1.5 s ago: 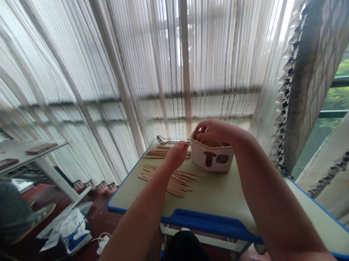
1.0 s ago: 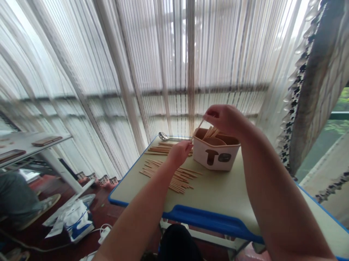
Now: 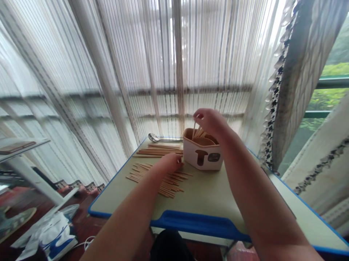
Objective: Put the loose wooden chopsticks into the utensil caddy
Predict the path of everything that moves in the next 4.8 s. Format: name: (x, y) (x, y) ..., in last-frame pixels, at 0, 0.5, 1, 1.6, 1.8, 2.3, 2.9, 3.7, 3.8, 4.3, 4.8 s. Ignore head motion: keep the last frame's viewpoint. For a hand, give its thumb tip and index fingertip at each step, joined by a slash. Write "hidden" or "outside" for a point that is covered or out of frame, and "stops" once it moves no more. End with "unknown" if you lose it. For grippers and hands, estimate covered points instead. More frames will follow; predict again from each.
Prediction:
wooden chopstick: hidden (182, 175) (185, 173) (188, 166) (190, 155) (197, 145) (174, 122) (189, 131) (195, 130) stops
wooden chopstick: hidden hidden hidden hidden hidden hidden (172, 173) (175, 176) (175, 174) (174, 167) (178, 144)
left hand: (183, 165)/(181, 165) (181, 175)/(183, 173) (180, 172)/(183, 172) (182, 168)/(184, 167) (184, 157)/(185, 158) (185, 147)/(186, 148) (164, 109)/(164, 111) (187, 133)/(186, 131) (185, 134)/(183, 130) (174, 152)/(176, 153) (164, 135)/(162, 133)
right hand: (197, 119)/(194, 117) (197, 124)/(200, 125) (188, 120)/(186, 109) (195, 162)/(194, 155) (203, 158)/(206, 148) (213, 152)/(213, 142) (179, 178)/(181, 176) (182, 178)/(182, 179) (182, 178)/(183, 179) (188, 172)/(189, 174) (194, 156)/(192, 158)

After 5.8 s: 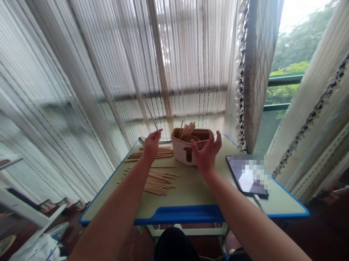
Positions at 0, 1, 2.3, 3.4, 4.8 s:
white and brown utensil caddy: (191, 147) (189, 148) (187, 154) (189, 150) (189, 147)
wooden chopstick: hidden hidden (160, 168) (150, 137) (173, 132)
right hand: (194, 141)/(208, 131) (197, 141)/(201, 139) (199, 142)/(206, 134) (199, 143)/(204, 137) (193, 145)/(208, 132)

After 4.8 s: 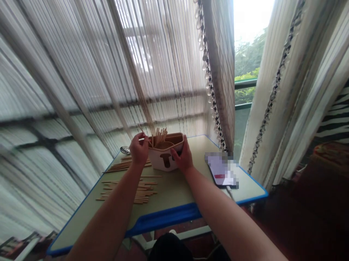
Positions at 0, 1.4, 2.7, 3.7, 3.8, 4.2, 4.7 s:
wooden chopstick: hidden hidden (147, 177) (139, 136) (136, 136) (123, 136) (148, 141)
left hand: (147, 137)/(144, 134) (150, 142)/(150, 138) (147, 177)/(149, 173) (137, 135)/(140, 134) (134, 134)/(135, 134) (111, 135)/(111, 136) (147, 140)/(147, 138)
right hand: (172, 149)/(185, 135) (175, 150)/(177, 143) stops

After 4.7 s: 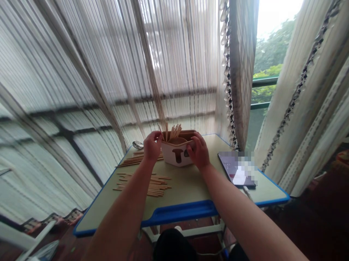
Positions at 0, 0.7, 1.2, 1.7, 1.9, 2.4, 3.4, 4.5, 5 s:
wooden chopstick: hidden hidden (158, 173) (162, 172) (164, 170) (166, 141) (165, 136) hidden hidden
wooden chopstick: hidden hidden hidden hidden hidden (163, 176) (163, 176) (163, 176) (171, 176)
left hand: (162, 135)/(161, 133) (160, 151)/(159, 155) (152, 172)/(153, 170) (159, 170)/(162, 168) (160, 169)/(164, 168) (157, 131)/(157, 128) (163, 135)/(162, 134) (168, 168)/(166, 167) (171, 176)/(176, 177)

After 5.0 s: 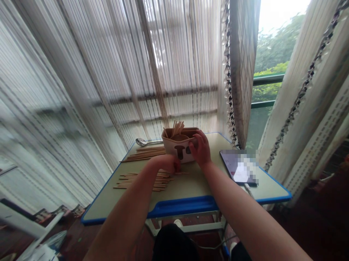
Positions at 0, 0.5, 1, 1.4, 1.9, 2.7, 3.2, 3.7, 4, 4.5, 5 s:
wooden chopstick: (173, 172) (176, 163) (148, 123) (147, 128) (168, 132) hidden hidden hidden hidden hidden hidden
wooden chopstick: hidden (169, 165) (169, 165) (169, 165) (169, 165) (169, 165) (169, 165) (169, 165) (171, 170) (165, 161) (151, 125)
left hand: (172, 172)/(178, 173) (179, 165)/(181, 164) (138, 122)/(140, 121) (142, 126)/(141, 125) (166, 135)/(166, 133) (172, 137)/(173, 132) (175, 137)/(172, 130) (165, 169)/(169, 164) (165, 169)/(168, 169) (168, 163)/(170, 163) (157, 127)/(155, 126)

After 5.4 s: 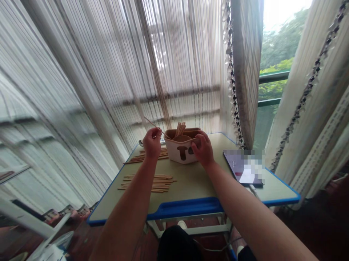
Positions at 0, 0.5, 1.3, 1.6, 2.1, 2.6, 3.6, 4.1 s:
wooden chopstick: (158, 128) (173, 134) hidden hidden hidden hidden hidden hidden
wooden chopstick: hidden hidden hidden hidden hidden (162, 179) (165, 170) (166, 171)
left hand: (161, 130)/(160, 129) (171, 137)/(172, 136) (175, 137)/(175, 139) (176, 136)/(176, 135) (171, 135)/(169, 133) (162, 180)/(165, 176) (172, 169)/(176, 168) (168, 173)/(171, 170)

